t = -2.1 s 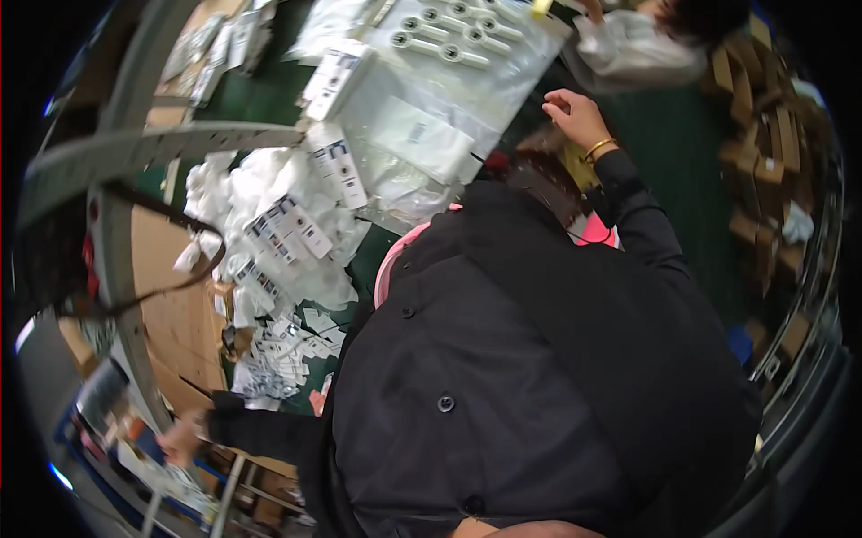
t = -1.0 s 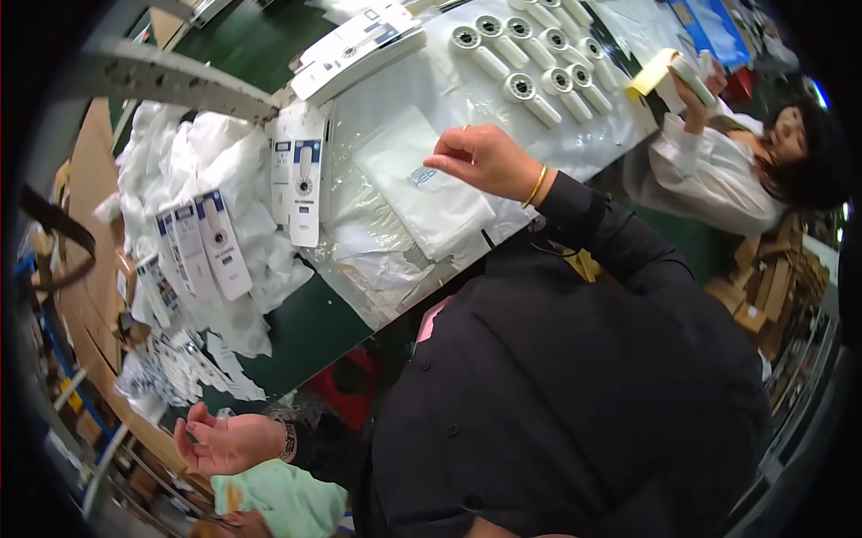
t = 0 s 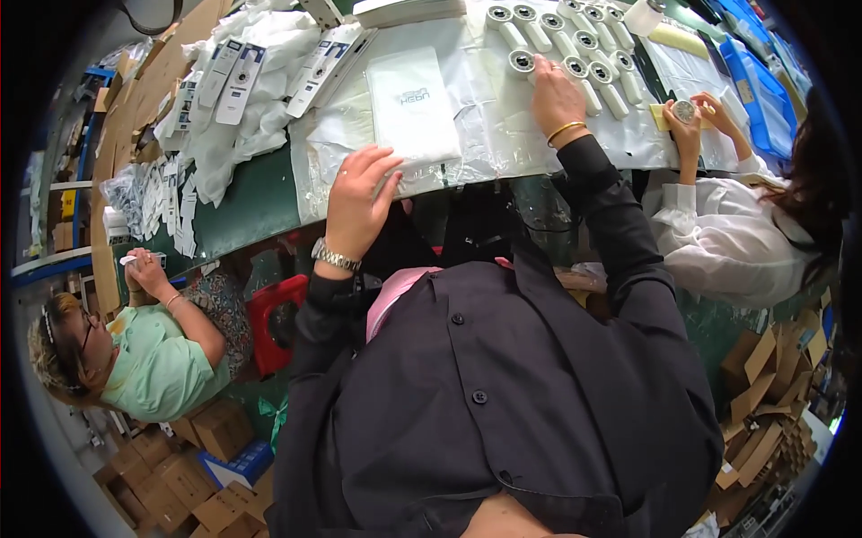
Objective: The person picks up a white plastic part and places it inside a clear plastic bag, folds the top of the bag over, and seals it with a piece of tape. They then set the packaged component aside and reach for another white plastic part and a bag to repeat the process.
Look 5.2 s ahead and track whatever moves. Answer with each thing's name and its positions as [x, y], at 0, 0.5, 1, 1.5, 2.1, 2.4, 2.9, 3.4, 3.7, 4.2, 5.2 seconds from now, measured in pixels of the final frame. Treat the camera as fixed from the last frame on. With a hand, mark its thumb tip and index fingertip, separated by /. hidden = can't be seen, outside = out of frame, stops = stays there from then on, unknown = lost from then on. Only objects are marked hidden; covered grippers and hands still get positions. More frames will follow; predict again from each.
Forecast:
white plastic handheld fan: [529, 69] [507, 92] [435, 135] [432, 163] [420, 141] [423, 147] [416, 133] [411, 129] [415, 118] stops
translucent plastic bag: [412, 108] [412, 108] [406, 106] [409, 103] [398, 117] [393, 119] [398, 122] [399, 127] [412, 128] [418, 141] [415, 136]
left hand: [398, 174]/[397, 163] [415, 150]/[409, 140] [414, 147]/[410, 145] [410, 134]/[404, 133] [413, 151]/[415, 152] [411, 150]/[422, 156] [403, 156]/[426, 162] [412, 166]/[428, 168] [413, 180]/[424, 184] [418, 192]/[413, 208] [397, 179]/[407, 201]
right hand: [538, 81]/[539, 61] [496, 111]/[504, 95] [442, 164]/[458, 126] [443, 193]/[449, 142] [429, 169]/[434, 134] [429, 173]/[434, 141] [421, 160]/[429, 130] [417, 153]/[425, 115] [444, 130]/[448, 96] [453, 174]/[456, 153] [425, 206]/[425, 198]

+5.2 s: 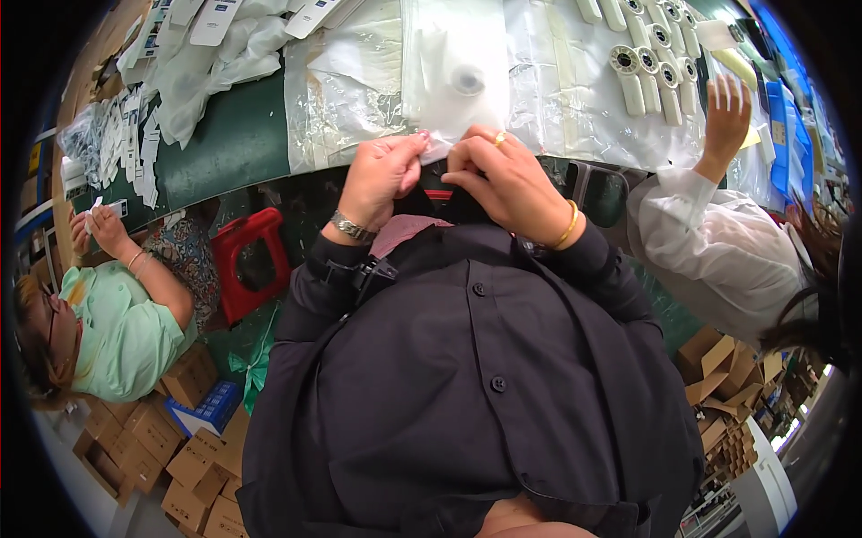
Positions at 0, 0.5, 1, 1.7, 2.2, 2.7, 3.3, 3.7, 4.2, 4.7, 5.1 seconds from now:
white plastic handheld fan: [461, 69] [460, 69] [462, 69] [461, 72] [460, 72] [462, 71] [461, 73] [461, 72] [460, 77] [438, 68] [447, 68]
translucent plastic bag: [459, 87] [458, 86] [460, 91] [459, 94] [458, 89] [460, 87] [457, 87] [461, 91] [457, 100] [439, 81] [446, 82]
left hand: [421, 133]/[430, 161] [432, 138]/[439, 172] [419, 137]/[420, 172] [421, 136]/[425, 168] [440, 141]/[438, 177] [439, 144]/[445, 175] [439, 142]/[439, 178] [430, 137]/[430, 173] [429, 143]/[429, 176] [406, 141]/[400, 172] [397, 130]/[393, 158]
right hand: [456, 174]/[459, 165] [445, 161]/[451, 153] [468, 173]/[480, 163] [454, 183]/[464, 171] [442, 172]/[450, 160] [447, 166]/[452, 154] [448, 166]/[456, 154] [454, 184]/[462, 173] [447, 169]/[454, 158] [429, 167]/[434, 156] [430, 176]/[436, 165]

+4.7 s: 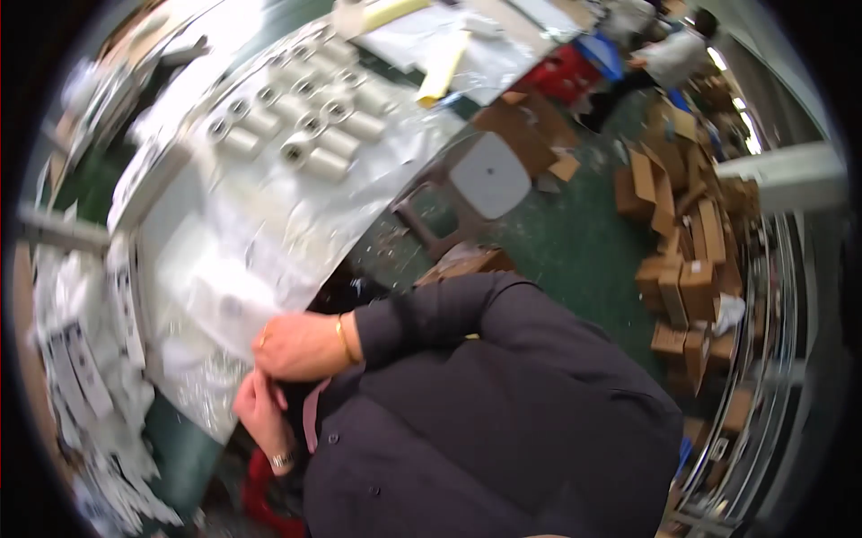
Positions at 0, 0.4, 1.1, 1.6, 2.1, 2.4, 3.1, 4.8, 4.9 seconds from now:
white plastic handheld fan: [222, 303] [225, 298] [237, 292] [235, 309] [244, 320] [245, 317] [156, 386] [167, 459] [167, 459]
translucent plastic bag: [232, 309] [235, 307] [258, 313] [256, 329] [242, 318] [245, 317] [156, 386] [167, 459] [167, 459]
white plastic handheld fan: [311, 159] [311, 159] [311, 159] [311, 159] [311, 159] [311, 159] [311, 159] [264, 212] [264, 212]
left hand: [256, 366]/[274, 387] [247, 362]/[264, 381] [276, 383]/[282, 384] [257, 364]/[255, 338] [235, 326]/[239, 336] [237, 321]/[227, 327] [178, 395]/[160, 400] [257, 328]/[248, 301] [257, 327]/[248, 301]
right hand: [282, 370]/[279, 359] [284, 381]/[281, 369] [359, 226]/[350, 213] [305, 316]/[274, 318] [255, 289]/[279, 288] [253, 281]/[275, 277] [280, 251]/[286, 251] [281, 227]/[260, 204] [280, 229]/[259, 206]

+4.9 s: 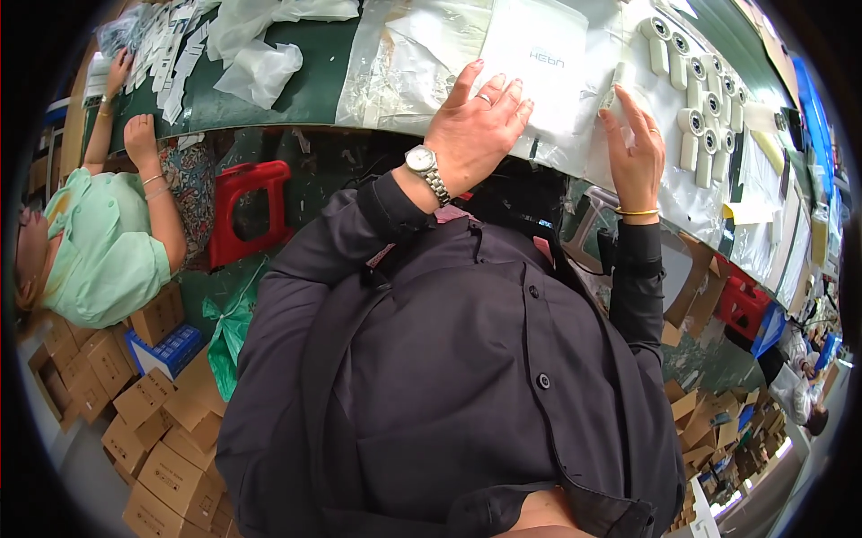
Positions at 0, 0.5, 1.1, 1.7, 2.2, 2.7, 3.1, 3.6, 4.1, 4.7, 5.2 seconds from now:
white plastic handheld fan: [617, 94] [607, 121] [550, 146] [540, 164] [542, 134] [538, 117] [533, 88] [536, 74] [556, 68] [536, 67] [546, 72]
translucent plastic bag: [535, 65] [535, 65] [535, 68] [537, 76] [532, 82] [522, 77] [521, 77] [524, 82] [547, 100] [533, 94] [532, 99]
left hand: [504, 120]/[525, 100] [514, 117]/[517, 100] [518, 108]/[515, 105] [518, 110]/[522, 106] [510, 112]/[508, 68] [511, 127]/[496, 74] [500, 122]/[494, 79] [498, 118]/[489, 87] [494, 137]/[488, 146] [470, 126]/[462, 142] [490, 128]/[482, 150]
right hand: [603, 113]/[618, 87] [577, 148]/[604, 120] [537, 189]/[546, 150] [530, 202]/[533, 155] [531, 160]/[557, 114] [532, 149]/[554, 104] [529, 115]/[563, 73] [550, 110]/[564, 76] [570, 157]/[575, 139] [548, 169]/[554, 150] [530, 164]/[535, 157]

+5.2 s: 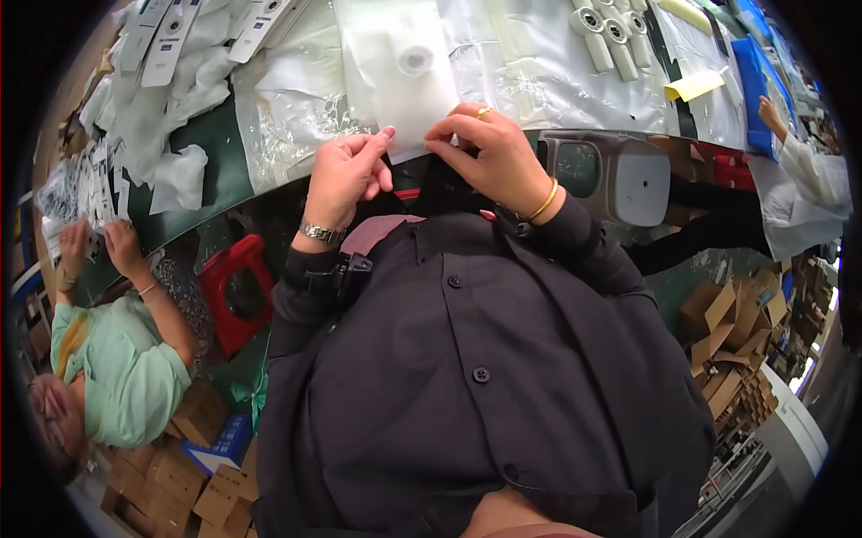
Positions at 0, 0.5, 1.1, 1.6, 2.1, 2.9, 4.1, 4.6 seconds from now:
white plastic handheld fan: [409, 52] [407, 54] [404, 57] [399, 65] [392, 80] [376, 83] [196, 147] [178, 163]
translucent plastic bag: [408, 85] [402, 79] [404, 86] [399, 94] [390, 79] [376, 83] [196, 147] [178, 163]
left hand: [387, 130]/[392, 152] [386, 133]/[395, 153] [371, 137]/[377, 151] [347, 145]/[354, 111] [381, 118]/[382, 109] [353, 90]/[342, 101] [220, 145]/[195, 155] [203, 159]/[179, 168]
right hand: [435, 145]/[436, 136] [397, 153]/[403, 140] [481, 106]/[480, 108] [484, 117]/[474, 89] [432, 105]/[430, 96] [415, 80]/[425, 92] [527, 70]/[528, 61] [525, 73]/[526, 64]

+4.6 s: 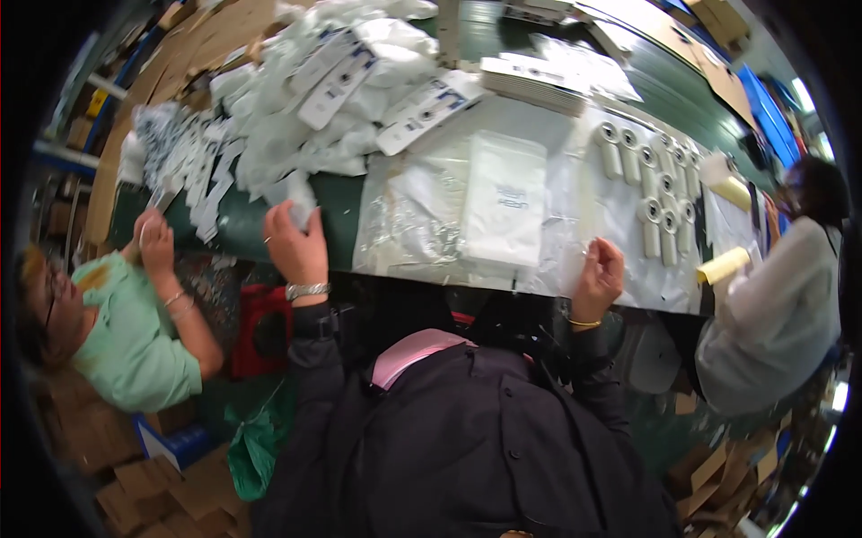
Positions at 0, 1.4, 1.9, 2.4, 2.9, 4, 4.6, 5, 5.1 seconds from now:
white plastic handheld fan: [609, 148] [623, 160] [507, 281] [507, 264] [553, 261] [523, 274] [518, 286] [516, 267] [515, 266]
translucent plastic bag: [505, 199] [505, 199] [505, 199] [505, 199] [505, 199] [504, 209] [506, 210] [507, 229] [504, 227]
left hand: [316, 208]/[294, 202] [442, 241]/[429, 248] [496, 246]/[519, 272] [503, 251]/[514, 245] [491, 245]/[490, 235] [498, 241]/[492, 240] [505, 239]/[499, 238] [500, 250]/[495, 231] [485, 254]/[478, 237]
right hand: [593, 248]/[596, 241] [622, 170]/[627, 167] [546, 264]/[537, 238] [507, 295]/[515, 256] [538, 289]/[565, 257] [519, 305]/[546, 277] [510, 313]/[534, 263] [504, 292]/[524, 250] [503, 292]/[523, 251]

